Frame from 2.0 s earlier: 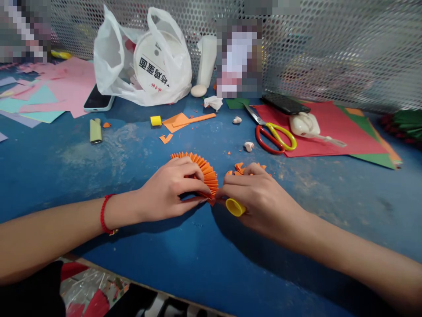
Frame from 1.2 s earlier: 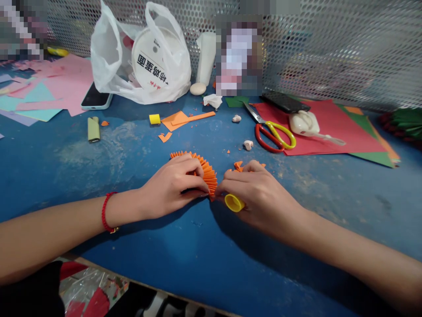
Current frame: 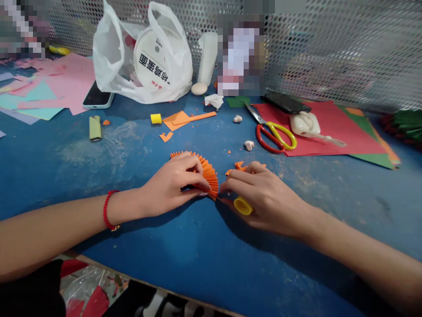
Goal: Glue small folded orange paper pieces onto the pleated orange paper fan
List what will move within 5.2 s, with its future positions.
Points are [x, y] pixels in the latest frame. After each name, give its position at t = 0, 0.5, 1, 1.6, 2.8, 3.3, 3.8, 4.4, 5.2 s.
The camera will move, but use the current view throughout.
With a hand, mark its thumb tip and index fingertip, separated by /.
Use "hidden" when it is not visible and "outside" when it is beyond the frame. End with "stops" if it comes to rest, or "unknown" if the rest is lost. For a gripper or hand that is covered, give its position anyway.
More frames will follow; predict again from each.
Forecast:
pleated orange paper fan: [201, 167] [201, 168] [201, 168] [201, 167] [201, 166] [199, 165] [202, 170] [192, 173] [193, 174]
yellow glue stick: [243, 205] [244, 208] [248, 210] [245, 207] [238, 206] [250, 195] [264, 183] [243, 202] [252, 175]
left hand: [207, 192]/[209, 191] [209, 194]/[211, 191] [210, 195]/[211, 191] [209, 195]/[210, 192] [208, 192]/[210, 191] [204, 188]/[207, 190] [203, 184]/[207, 185] [204, 185]/[208, 182] [206, 188]/[204, 183]
right hand: [224, 196]/[222, 196] [229, 194]/[223, 199] [227, 193]/[221, 197] [224, 191]/[219, 196] [220, 192]/[218, 193] [213, 190]/[216, 196] [215, 195]/[221, 202] [231, 182]/[220, 181] [238, 172]/[234, 172]

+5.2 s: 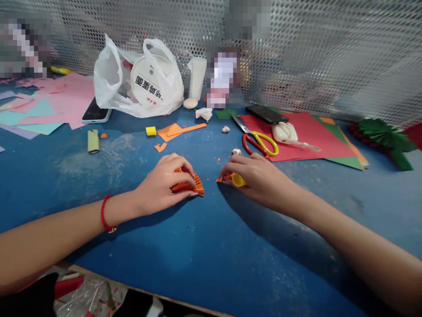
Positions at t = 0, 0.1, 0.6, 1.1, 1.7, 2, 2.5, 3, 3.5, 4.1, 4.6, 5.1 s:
pleated orange paper fan: [185, 180] [184, 179] [181, 172] [171, 168] stops
yellow glue stick: [239, 180] [238, 179] [237, 186] [231, 206] [231, 218] [232, 221] [235, 219] [228, 176] [232, 180] [231, 180] [231, 179] [225, 184]
small folded orange paper piece: [220, 180] [219, 179] [206, 201] [206, 202] [200, 204] [200, 204] [199, 203] [199, 204] [200, 204] [199, 205] [200, 200] [201, 200]
left hand: [197, 193]/[196, 189] [196, 190]/[195, 188] [194, 184]/[194, 182] [195, 203]/[201, 201] [196, 202]/[197, 200] [194, 210]/[194, 210] [192, 209]/[194, 207] [189, 209]/[186, 210] [184, 209]/[199, 203] [187, 217]/[196, 210] [192, 216]/[193, 206] [192, 214]/[194, 206]
right hand: [227, 178]/[223, 178] [228, 177]/[224, 179] [231, 184]/[220, 188] [216, 197]/[211, 201] [208, 210]/[208, 207] [215, 208]/[205, 207] [217, 213]/[208, 211] [224, 178]/[218, 171] [214, 190]/[215, 181] [216, 189]/[213, 184] [215, 187]/[214, 182] [209, 196]/[209, 189]

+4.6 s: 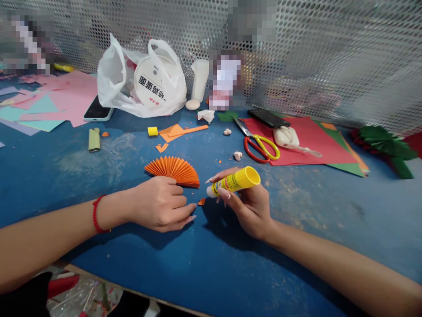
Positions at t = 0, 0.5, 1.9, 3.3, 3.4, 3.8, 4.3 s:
yellow glue stick: [233, 182] [226, 187] [203, 195] [206, 193] [207, 191] [235, 207] [236, 219]
left hand: [192, 218]/[194, 208] [193, 217]/[194, 208] [187, 212]/[181, 212] [186, 207]/[182, 208] [189, 205]/[189, 204] [194, 190]/[194, 196] [201, 204]/[202, 207]
right hand: [217, 190]/[215, 185] [210, 199]/[211, 192] [197, 206]/[196, 199] [201, 202]/[197, 195] [201, 202]/[198, 195] [212, 212]/[216, 199] [212, 219]/[215, 203]

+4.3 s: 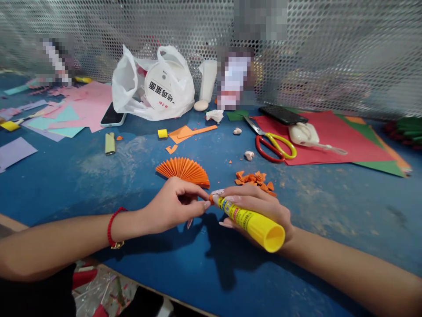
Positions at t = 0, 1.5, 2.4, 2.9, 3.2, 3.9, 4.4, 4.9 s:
yellow glue stick: [249, 221] [256, 188] [252, 195] [251, 195] [252, 193] [251, 192] [251, 190] [244, 198]
small folded orange paper piece: [212, 199] hidden [212, 231] [212, 230] [212, 223] [213, 210] [214, 218] [207, 217]
left hand: [212, 205]/[213, 208] [209, 209]/[213, 203] [205, 230]/[209, 223] [207, 233]/[213, 231] [209, 216]/[207, 215] [210, 213]/[202, 213] [204, 221]/[202, 217] [203, 221]/[205, 216]
right hand: [223, 221]/[226, 204] [233, 196]/[243, 181] [229, 203]/[238, 187] [228, 204]/[234, 189] [229, 202]/[233, 190] [229, 201]/[233, 189] [229, 201]/[235, 189] [225, 211]/[227, 197]

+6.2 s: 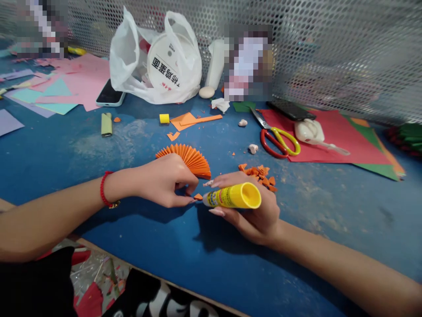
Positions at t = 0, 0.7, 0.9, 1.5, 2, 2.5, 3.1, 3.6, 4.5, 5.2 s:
yellow glue stick: [232, 196] [209, 187] [205, 187] [211, 191] [237, 184] [251, 169] [254, 167] [282, 178] [243, 194] [249, 185]
small folded orange paper piece: [198, 197] [197, 197] [197, 197] [196, 197] [196, 197] [199, 195] [200, 194] [203, 180] [203, 196] [211, 183]
left hand: [194, 199]/[187, 198] [185, 201]/[176, 203] [186, 200]/[175, 202] [185, 201]/[174, 202] [188, 197]/[186, 198] [196, 195]/[195, 194] [197, 196]/[183, 196] [200, 180]/[193, 181] [203, 194]/[195, 193] [202, 166]/[200, 168]
right hand: [213, 207]/[216, 189] [199, 198]/[198, 191] [199, 199]/[196, 193] [201, 201]/[198, 193] [218, 189]/[220, 181] [231, 176]/[232, 172] [235, 172]/[237, 168] [232, 182]/[231, 176] [206, 201]/[209, 196] [219, 181]/[220, 186]

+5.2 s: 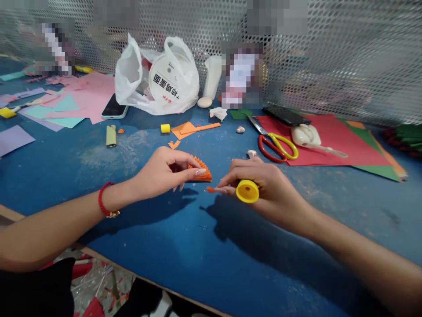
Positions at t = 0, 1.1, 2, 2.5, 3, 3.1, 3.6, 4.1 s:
yellow glue stick: [247, 190] [238, 196] [233, 196] [233, 195] [231, 195] [232, 196] [231, 195] [235, 193]
left hand: [202, 174]/[201, 175] [196, 186]/[200, 188] [199, 186]/[202, 185] [200, 185]/[206, 183] [201, 186]/[207, 184] [202, 187]/[207, 185] [207, 189]/[208, 188] [205, 186]/[206, 187]

